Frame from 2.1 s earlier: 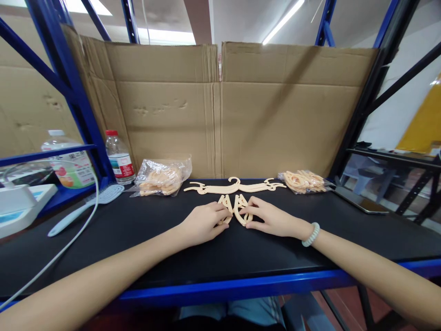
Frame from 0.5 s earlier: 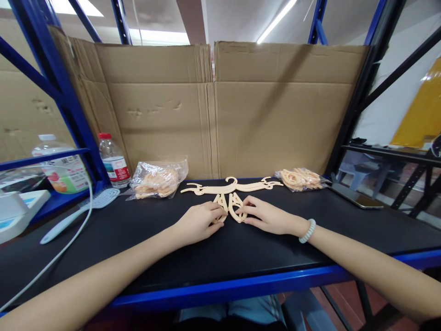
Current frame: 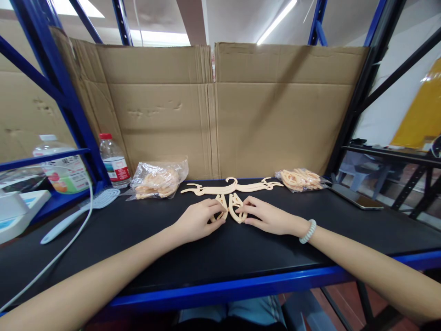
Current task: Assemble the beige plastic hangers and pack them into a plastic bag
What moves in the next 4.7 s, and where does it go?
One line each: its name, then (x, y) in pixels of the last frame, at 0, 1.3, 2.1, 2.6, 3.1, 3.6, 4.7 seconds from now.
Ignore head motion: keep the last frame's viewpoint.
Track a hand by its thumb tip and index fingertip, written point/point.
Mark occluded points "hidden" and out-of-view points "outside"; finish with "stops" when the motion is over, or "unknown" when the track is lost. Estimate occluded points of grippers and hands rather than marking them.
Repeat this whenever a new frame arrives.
beige folding plastic hanger: (232, 187) (232, 187) (234, 188) (245, 171) (236, 184) (232, 187) (232, 187)
left hand: (223, 219)/(227, 215) (203, 207)/(208, 209) (203, 207)/(208, 208) (206, 203)/(207, 200) (214, 201)/(210, 188) (215, 203)/(219, 199) (215, 204)/(219, 201)
right hand: (246, 221)/(236, 215) (270, 189)/(263, 185) (263, 192)/(263, 194) (269, 185)/(265, 182) (267, 191)/(264, 191) (264, 193)/(259, 194) (265, 190)/(260, 190)

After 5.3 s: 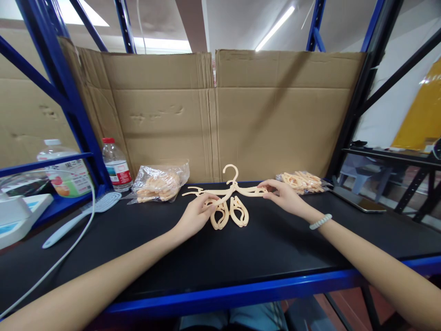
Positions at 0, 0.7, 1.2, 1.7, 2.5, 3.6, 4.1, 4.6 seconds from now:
beige folding plastic hanger: (233, 188) (236, 192) (237, 221) (236, 222) (234, 223) (247, 210) (257, 210) (254, 211)
left hand: (217, 205)/(219, 201) (215, 197)/(206, 186) (223, 204)/(218, 197) (228, 209)/(225, 201) (230, 211)/(230, 205) (226, 209)/(224, 200) (235, 246)/(242, 220) (233, 248)/(239, 220)
right hand: (263, 194)/(258, 189) (266, 187)/(262, 183) (258, 197)/(257, 188) (253, 219)/(242, 213) (253, 234)/(234, 217) (254, 201)/(245, 205) (254, 204)/(258, 209) (255, 214)/(251, 207)

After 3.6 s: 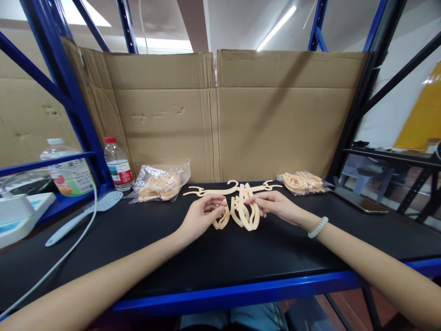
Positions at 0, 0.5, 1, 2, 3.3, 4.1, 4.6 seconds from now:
beige folding plastic hanger: (221, 218) (220, 208) (216, 209) (216, 213) stops
beige folding plastic hanger: (248, 210) (258, 210) (255, 211) stops
left hand: (227, 209)/(225, 200) (236, 246)/(243, 220) (234, 248)/(240, 220) (219, 204)/(223, 201) (197, 207)/(202, 203) (199, 208)/(205, 208) (201, 209)/(207, 208)
right hand: (255, 201)/(246, 205) (255, 204)/(259, 209) (256, 214)/(252, 207) (260, 202)/(257, 200) (264, 202)/(260, 201) stops

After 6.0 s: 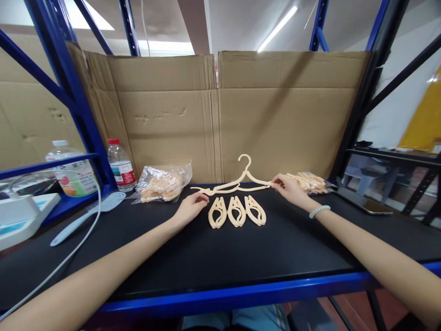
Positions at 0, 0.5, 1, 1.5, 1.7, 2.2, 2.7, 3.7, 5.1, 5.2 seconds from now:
beige folding plastic hanger: (245, 174) (233, 188) (235, 190) (231, 189) (234, 189) (238, 193) (239, 223) (242, 225) (270, 207) (270, 207)
left hand: (206, 203)/(209, 202) (219, 205)/(218, 192) (217, 203)/(220, 201) (219, 202)/(219, 197) (216, 198)/(212, 192) (214, 193)/(207, 184) (233, 213)/(229, 207) (236, 215)/(235, 210) (222, 203)/(221, 200) (219, 202)/(219, 199)
right hand: (272, 184)/(272, 185) (268, 191)/(262, 192) (274, 188)/(268, 192) (265, 193)/(259, 181) (266, 191)/(262, 184) (270, 186)/(265, 181) (255, 210)/(253, 199) (251, 219)/(251, 223) (278, 201)/(266, 192) (276, 194)/(266, 188)

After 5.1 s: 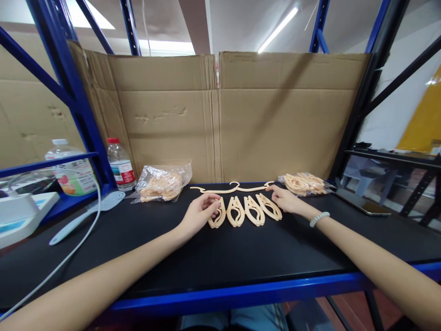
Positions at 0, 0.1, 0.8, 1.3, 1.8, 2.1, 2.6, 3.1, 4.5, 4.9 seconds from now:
beige folding plastic hanger: (235, 189) (235, 189) (238, 189) (239, 189) (239, 189) (240, 187) (245, 169) (231, 185) (237, 196) (240, 225)
left hand: (222, 203)/(221, 200) (219, 202)/(218, 199) (208, 199)/(208, 196) (208, 199)/(209, 197) (205, 205)/(207, 202) (205, 203)/(206, 200) (206, 195)/(202, 191) (216, 202)/(218, 197) (217, 200)/(212, 190) (231, 211)/(228, 205)
right hand: (278, 201)/(266, 192) (275, 194)/(266, 188) (266, 192)/(261, 191) (265, 193)/(264, 195) (265, 192)/(263, 195) (265, 191)/(266, 194) (273, 184)/(273, 185) (265, 191)/(261, 191) (269, 183)/(264, 181) (253, 202)/(258, 197)

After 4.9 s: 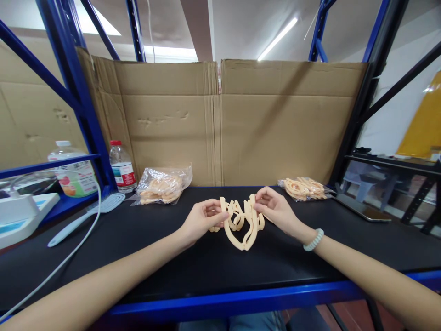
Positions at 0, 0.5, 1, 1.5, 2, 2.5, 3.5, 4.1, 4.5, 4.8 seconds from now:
beige folding plastic hanger: (215, 221) (215, 221) (215, 221) (215, 221) (215, 221) (216, 210) (209, 193) stops
beige folding plastic hanger: (236, 216) (236, 216) (236, 216) (236, 216) (236, 216) (234, 215) (223, 193) stops
beige folding plastic hanger: (269, 212) (269, 212) (269, 212) (269, 212) (269, 212) (268, 210) (250, 193) stops
beige folding plastic hanger: (240, 229) (239, 229) (239, 231) (242, 238) (289, 204) (282, 205) (262, 191) stops
clear empty plastic bag: (165, 178) (165, 178) (165, 178) (165, 178) (165, 178) (165, 178) (165, 178) (174, 182) (241, 219) (240, 218)
left hand: (231, 215)/(228, 209) (233, 218)/(232, 209) (234, 218)/(232, 212) (236, 222)/(233, 214) (228, 222)/(231, 213) (240, 249)/(239, 219) (210, 207)/(220, 198) (191, 188)/(195, 189) (228, 265)/(236, 260) (222, 206)/(225, 202)
right hand: (254, 206)/(258, 202) (247, 223)/(238, 223) (249, 220)/(246, 222) (247, 223)/(237, 223) (286, 194)/(282, 196) (273, 225)/(264, 204) (244, 206)/(242, 196) (250, 198)/(247, 199) (261, 184)/(258, 189) (250, 199)/(251, 206)

